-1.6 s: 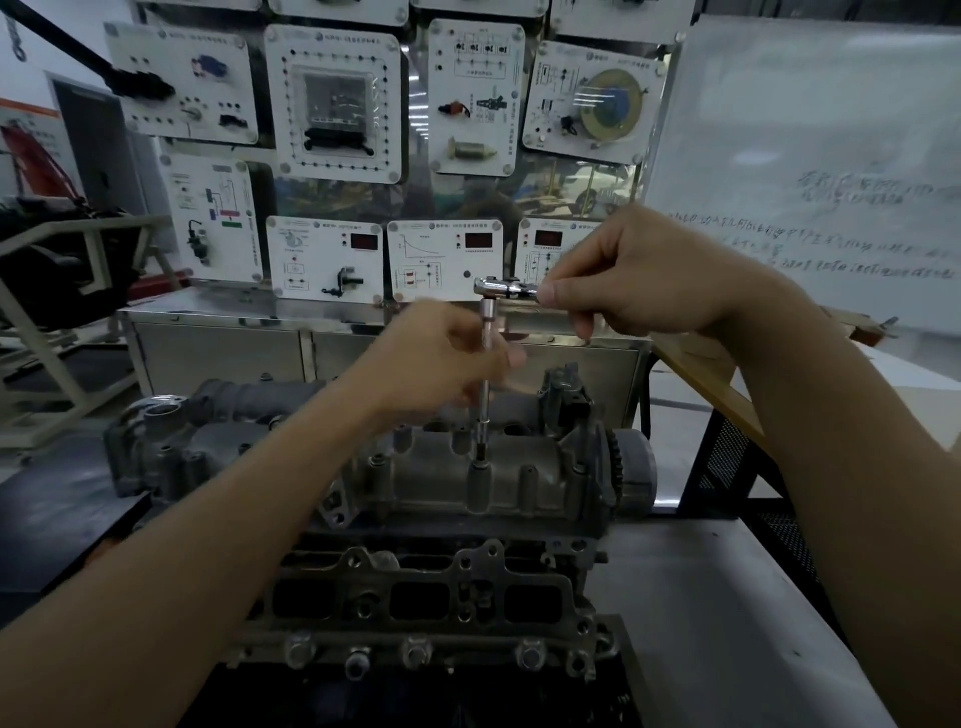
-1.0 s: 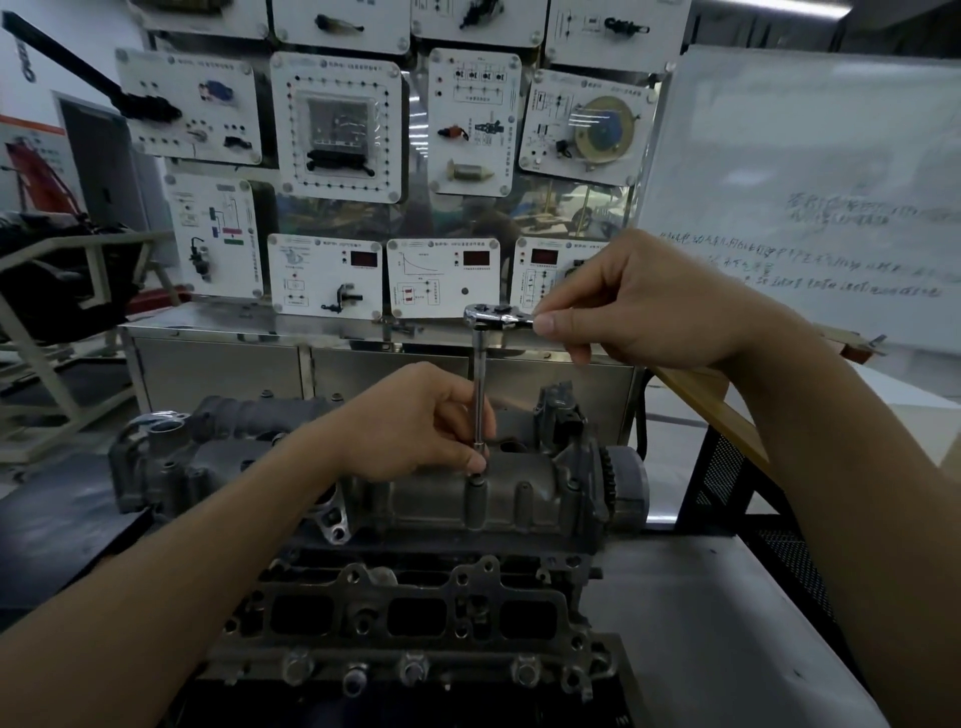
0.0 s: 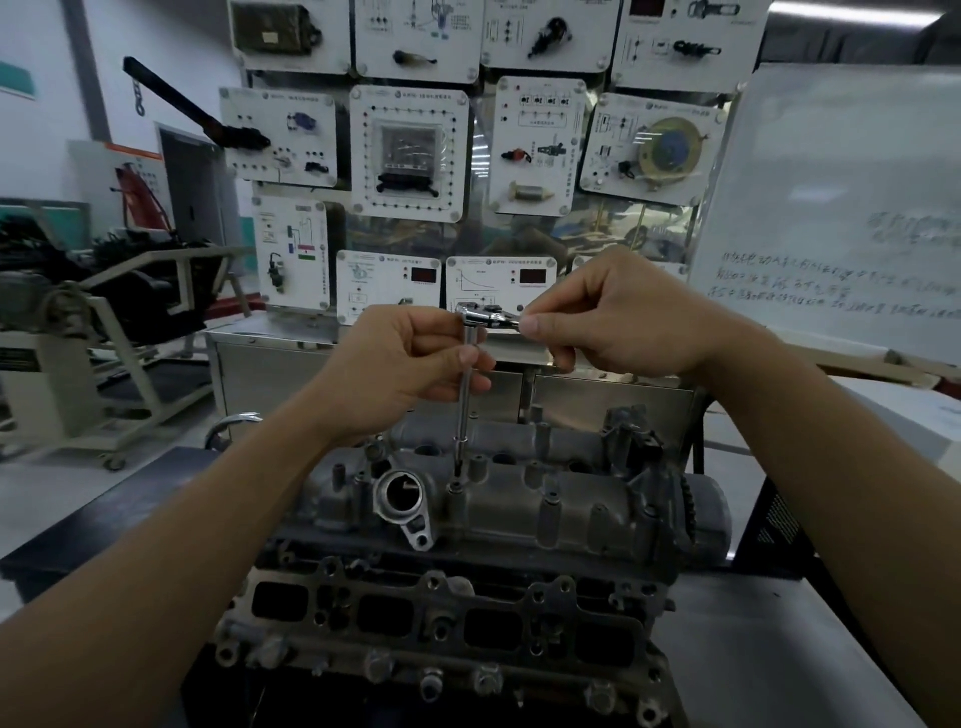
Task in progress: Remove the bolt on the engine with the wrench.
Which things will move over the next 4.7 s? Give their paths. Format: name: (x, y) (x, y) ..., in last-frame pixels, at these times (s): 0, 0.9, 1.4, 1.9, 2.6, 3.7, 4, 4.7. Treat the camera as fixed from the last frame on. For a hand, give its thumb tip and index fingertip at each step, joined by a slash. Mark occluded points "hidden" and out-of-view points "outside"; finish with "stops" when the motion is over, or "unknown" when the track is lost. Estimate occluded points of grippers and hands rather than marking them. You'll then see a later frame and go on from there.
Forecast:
red-handled ratchet wrench with extension bar: (490, 318) (481, 332) (480, 328) (487, 333) (465, 272) (378, 320) (378, 330) (372, 323)
short bit socket: (459, 458) (462, 466) (456, 467) (462, 465) (431, 410) (359, 456) (360, 456) (370, 450)
left hand: (474, 354)/(487, 339) (481, 361)/(485, 349) (465, 363)/(466, 365) (491, 381)/(498, 389) (447, 380)/(455, 364) (355, 406)/(373, 412) (369, 405)/(375, 420) (377, 393)/(368, 408)
right hand: (523, 322)/(519, 342) (497, 311)/(563, 351) (513, 338)/(537, 346) (514, 330)/(488, 337) (469, 284)/(495, 309) (380, 330)/(400, 349) (390, 357)/(423, 385) (388, 345)/(355, 276)

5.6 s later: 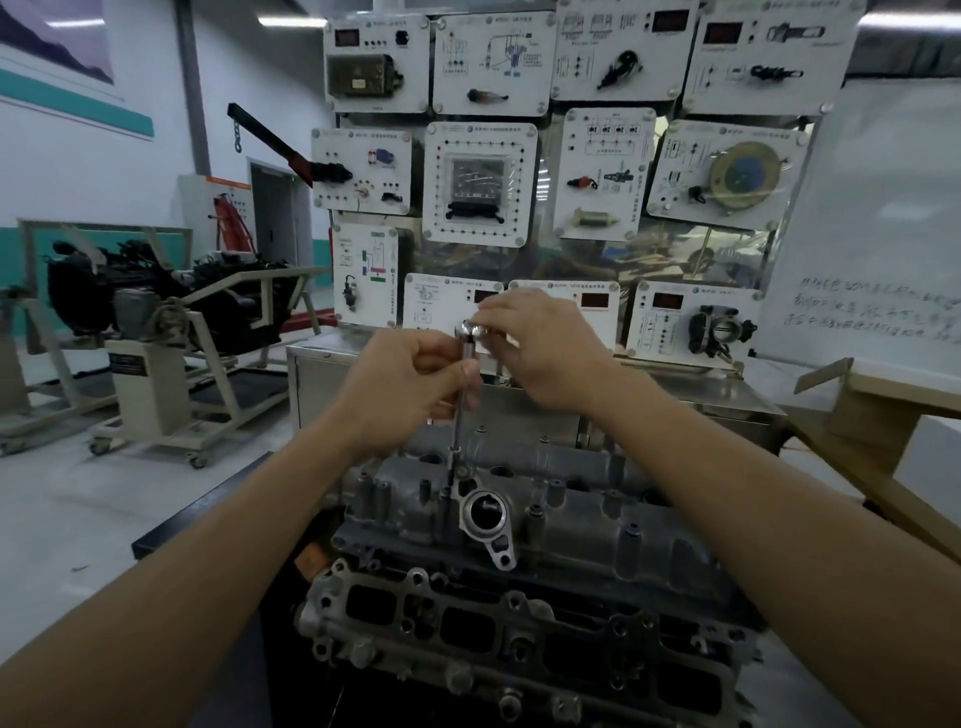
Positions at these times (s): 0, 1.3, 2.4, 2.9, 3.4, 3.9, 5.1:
red-handled ratchet wrench with extension bar: (470, 336) (377, 342) (393, 339) (394, 340) (364, 339) (380, 335) (396, 333)
short bit socket: (453, 465) (357, 456) (359, 459) (362, 457) hidden hidden hidden
left hand: (471, 365)/(477, 365) (381, 363)/(370, 360) (394, 359)/(375, 358) (398, 358)/(377, 357) (376, 385)/(388, 366) (379, 358)/(383, 353) (376, 353)/(385, 358)
right hand: (483, 331)/(474, 320) (389, 362)/(416, 368) (416, 350)/(436, 371) (423, 352)/(441, 376) (370, 376)/(367, 385) (387, 306)/(449, 355) (439, 305)/(460, 342)

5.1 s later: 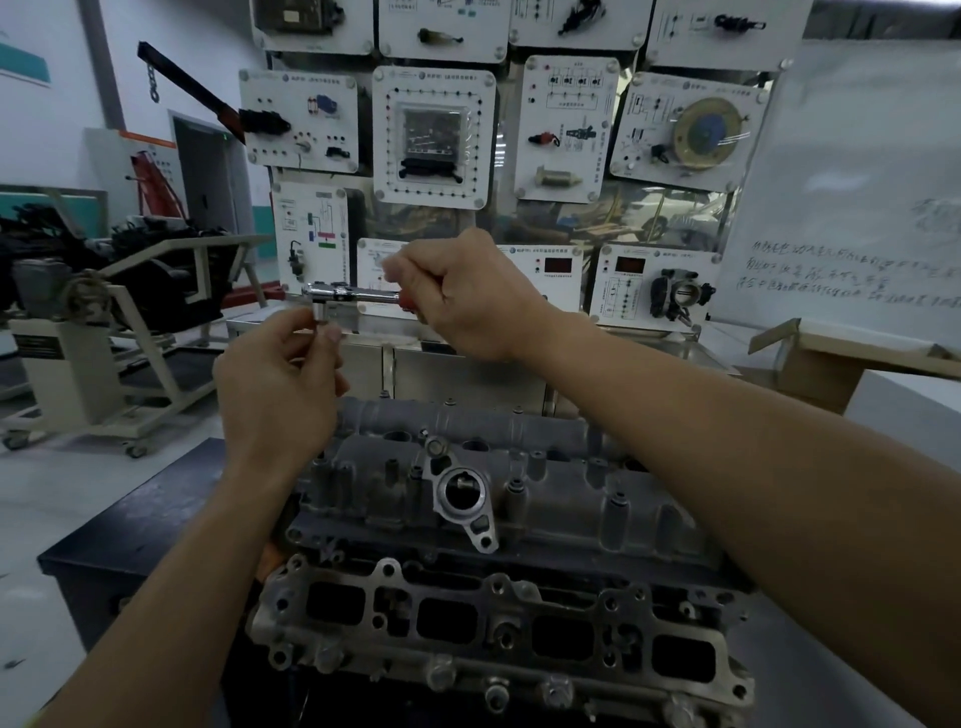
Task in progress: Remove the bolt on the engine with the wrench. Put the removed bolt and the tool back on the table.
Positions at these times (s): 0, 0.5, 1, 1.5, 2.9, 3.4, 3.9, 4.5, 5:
red-handled ratchet wrench with extension bar: (348, 294) (339, 297) (345, 301) (331, 295) outside outside outside outside outside
short bit socket: hidden (321, 443) (317, 438) (318, 440) hidden hidden hidden hidden outside
left hand: (325, 319)/(337, 325) (332, 334)/(348, 335) (331, 332)/(332, 348) (322, 341)/(329, 351) outside outside outside outside outside
right hand: (400, 260)/(425, 303) (355, 257)/(387, 313) (366, 316)/(411, 309) (375, 304)/(384, 308) outside outside outside outside outside

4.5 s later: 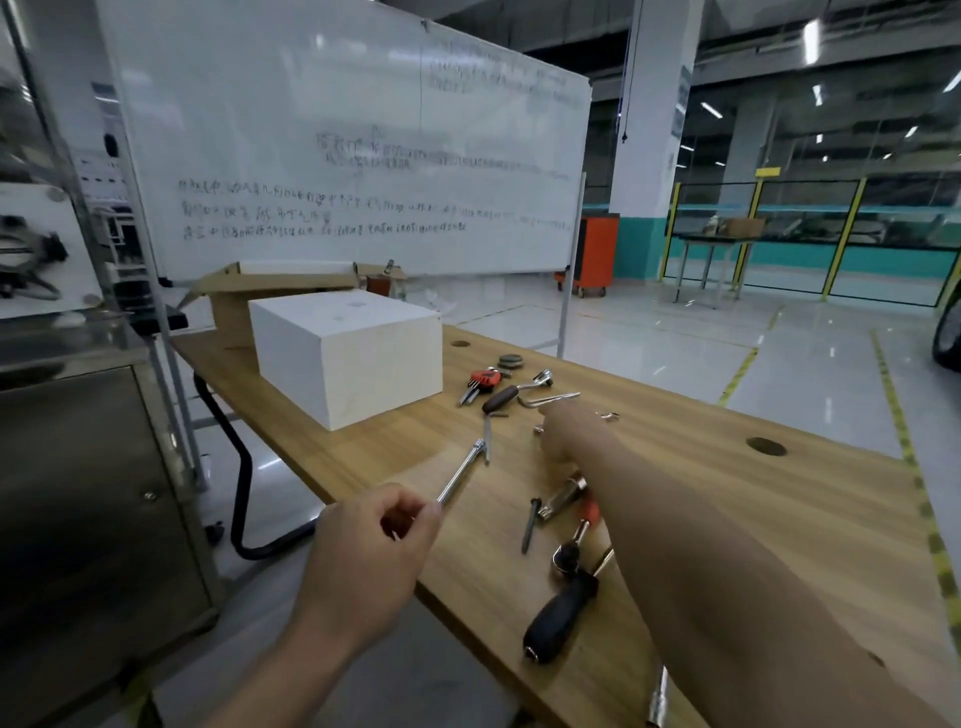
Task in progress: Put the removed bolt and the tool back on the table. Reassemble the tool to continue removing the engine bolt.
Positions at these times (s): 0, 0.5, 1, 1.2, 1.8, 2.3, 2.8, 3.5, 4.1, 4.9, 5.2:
red-handled ratchet wrench with extension bar: (661, 693) (661, 693) (661, 693) (666, 598) (636, 623) (692, 540) (735, 507) (712, 513) (535, 383) hidden hidden
short bit socket: hidden outside outside outside (623, 650) (596, 581) (658, 623) (633, 614) (633, 614) hidden hidden
small chrome socket: (522, 425) (495, 418) (601, 544) hidden hidden hidden hidden hidden (364, 530) hidden hidden
left hand: (437, 501)/(441, 528) (464, 477)/(463, 489) (536, 486)/(567, 529) (610, 588)/(597, 687) (630, 692)/(587, 704) (616, 567)/(586, 621) (672, 602)/(632, 598) (600, 540)/(572, 536) (468, 556)/(437, 498) unknown
right hand: (547, 430)/(542, 424) (510, 422)/(512, 433) (585, 509)/(585, 516) (635, 569)/(670, 569) (619, 537)/(653, 568) (625, 516)/(654, 527) (672, 469)/(704, 483) (654, 478)/(675, 497) (480, 382)/(535, 426) unknown

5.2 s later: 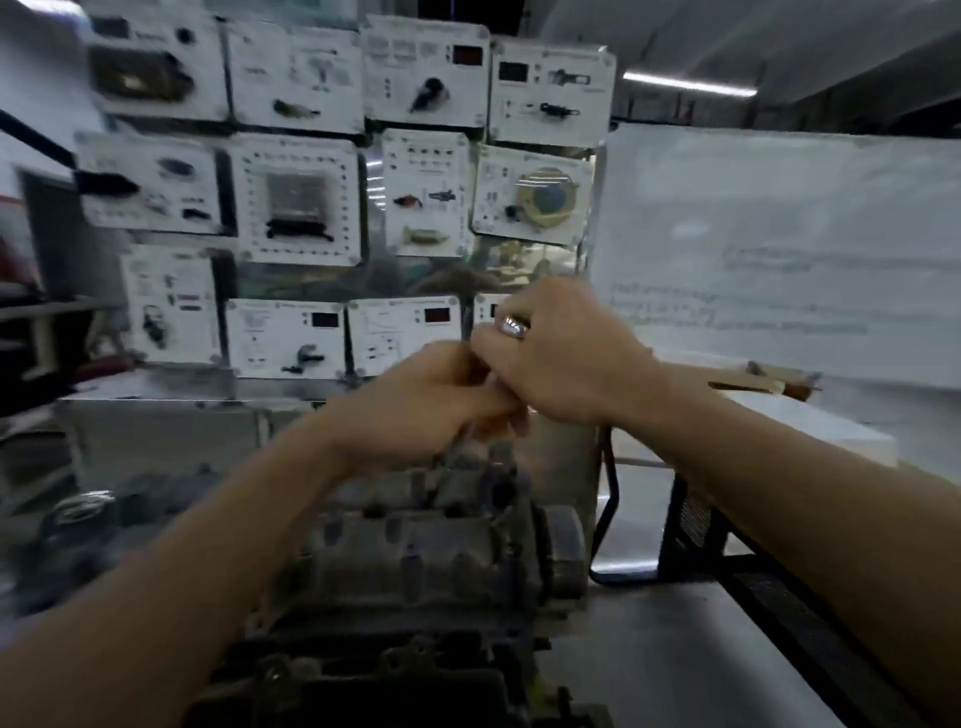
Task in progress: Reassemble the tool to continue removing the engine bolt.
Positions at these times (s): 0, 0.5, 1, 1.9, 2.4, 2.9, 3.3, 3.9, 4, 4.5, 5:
red-handled ratchet wrench with extension bar: (514, 329) (404, 400) (417, 422) (436, 398) (437, 396) (446, 397) (455, 398) (444, 394) (440, 393) (388, 373) (362, 395)
small chrome socket: hidden (390, 474) (412, 492) (418, 493) (418, 488) (416, 490) (421, 509) (417, 499) (418, 500) (344, 470) (331, 497)
left hand: (526, 397)/(525, 412) (407, 410)/(399, 417) (426, 445)/(404, 440) (436, 435)/(410, 438) (434, 428)/(445, 392) (434, 372)/(435, 400) (440, 429)/(452, 444) (436, 438)/(421, 440) (437, 435)/(438, 430) (373, 414)/(361, 409) (359, 434)/(336, 431)
right hand: (474, 325)/(522, 365) (365, 344)/(414, 386) (388, 376)/(426, 406) (452, 402)/(471, 430) (454, 372)/(486, 422) (471, 364)/(497, 417) (472, 364)/(486, 405) (484, 395)/(479, 407) (471, 391)/(465, 407) (395, 384)/(411, 393) (370, 396)/(384, 410)

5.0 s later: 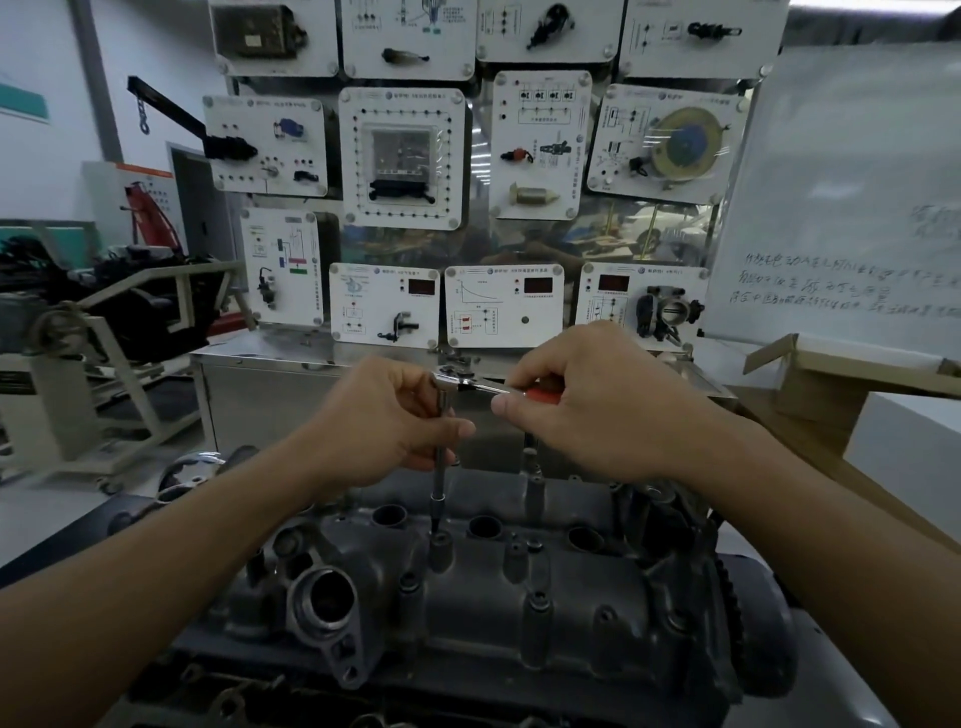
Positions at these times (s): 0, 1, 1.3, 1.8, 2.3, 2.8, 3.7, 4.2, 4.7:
red-handled ratchet wrench with extension bar: (478, 384) (478, 378) (492, 385) (466, 382) (446, 363) (356, 362) (353, 379) (363, 375) (376, 378)
small chrome socket: (437, 510) (435, 510) (443, 514) (437, 514) (409, 485) (326, 494) (322, 499) (332, 500) (331, 499)
left hand: (471, 432)/(443, 425) (461, 361)/(463, 390) (475, 407)/(478, 423) (451, 410)/(461, 422) (435, 401)/(429, 415) (354, 391)/(338, 399) (366, 391)/(383, 352) (409, 369)/(398, 382) (358, 394)/(364, 379)
right hand: (491, 388)/(505, 406) (497, 393)/(526, 405) (518, 399)/(502, 370) (486, 416)/(475, 404) (471, 364)/(487, 384) (374, 359)/(397, 390) (380, 394)/(381, 414) (397, 359)/(435, 396) (425, 383)/(453, 395)

